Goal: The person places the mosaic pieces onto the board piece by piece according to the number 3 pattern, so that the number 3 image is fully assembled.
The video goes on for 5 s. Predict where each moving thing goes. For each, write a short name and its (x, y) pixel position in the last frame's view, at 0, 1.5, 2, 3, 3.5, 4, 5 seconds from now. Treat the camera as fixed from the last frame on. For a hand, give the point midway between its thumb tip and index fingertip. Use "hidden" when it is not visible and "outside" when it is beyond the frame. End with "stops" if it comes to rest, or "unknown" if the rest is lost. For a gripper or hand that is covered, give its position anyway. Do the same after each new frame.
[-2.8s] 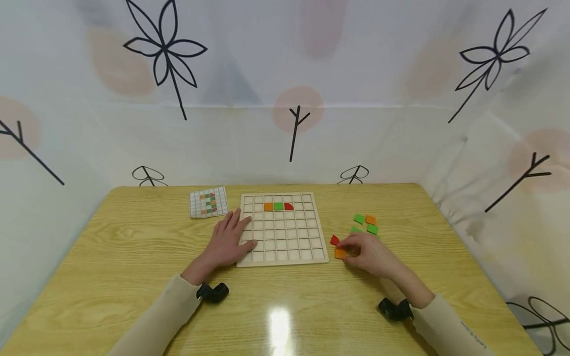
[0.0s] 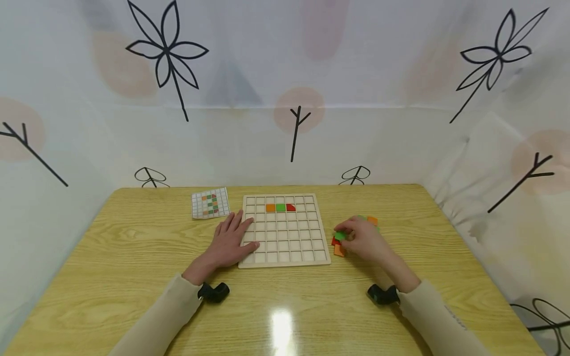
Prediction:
green square mosaic tile: (340, 236) (296, 215) (292, 214) stops
right hand: (347, 239) (302, 216) (299, 216) (299, 216) (299, 217) (303, 213) (338, 233)

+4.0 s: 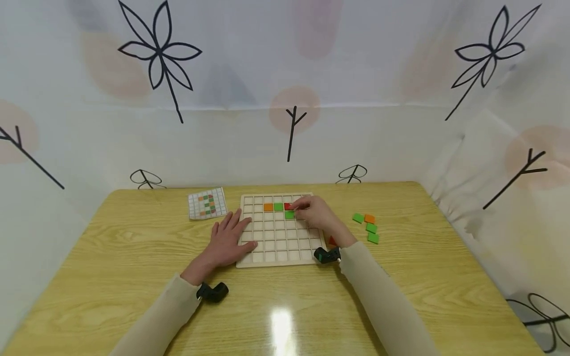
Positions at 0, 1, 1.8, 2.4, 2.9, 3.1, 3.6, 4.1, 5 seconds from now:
orange square mosaic tile: (335, 250) (335, 250) (335, 251) (336, 250) (337, 252) (337, 251) (337, 249) (332, 243) (306, 225)
right hand: (301, 212) (336, 231) (342, 253) (342, 251) (343, 254) (343, 253) (343, 250) (339, 245) (312, 227)

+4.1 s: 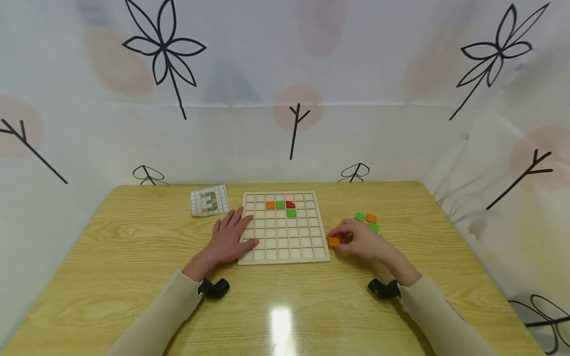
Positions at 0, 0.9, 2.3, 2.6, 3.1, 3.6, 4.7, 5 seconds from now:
orange square mosaic tile: (334, 241) (308, 223) (292, 222) stops
right hand: (340, 244) (314, 225) (300, 223) (300, 224) (299, 224) (299, 224) (325, 219) (348, 219)

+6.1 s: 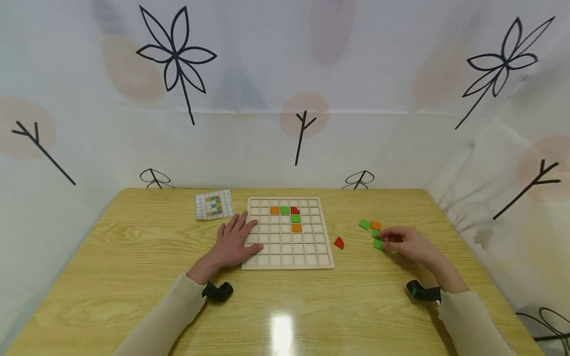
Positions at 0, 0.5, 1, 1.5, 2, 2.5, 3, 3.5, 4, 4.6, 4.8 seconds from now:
green square mosaic tile: (379, 244) (378, 245) (379, 246) (378, 245) (379, 243) (368, 241) (350, 235) (326, 229) (305, 226) (288, 226) (286, 227)
right hand: (387, 242) (384, 246) (384, 246) (385, 248) (384, 245) (376, 242) (358, 237) (333, 232) (311, 228) (295, 227) (294, 228)

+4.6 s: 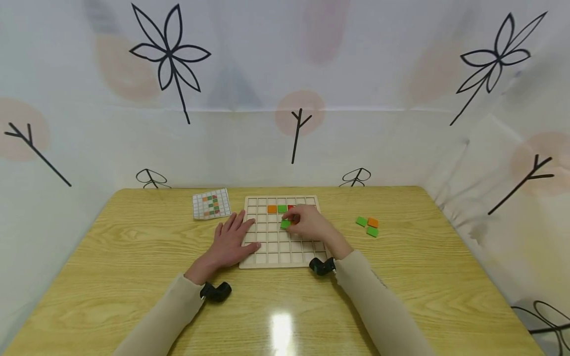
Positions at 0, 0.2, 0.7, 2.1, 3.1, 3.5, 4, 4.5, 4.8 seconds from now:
right hand: (292, 226) (291, 226) (291, 228) (319, 215) (372, 225) (381, 231) stops

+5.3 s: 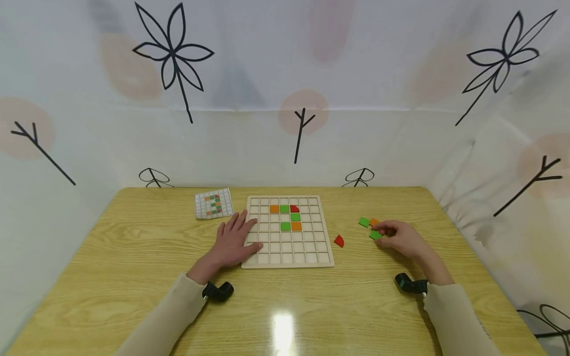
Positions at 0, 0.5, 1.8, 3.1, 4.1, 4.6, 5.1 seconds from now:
green square mosaic tile: (375, 235) (375, 235) (366, 235) (312, 236) (299, 236) stops
right hand: (382, 236) (383, 237) (374, 237) (320, 238) (307, 238) stops

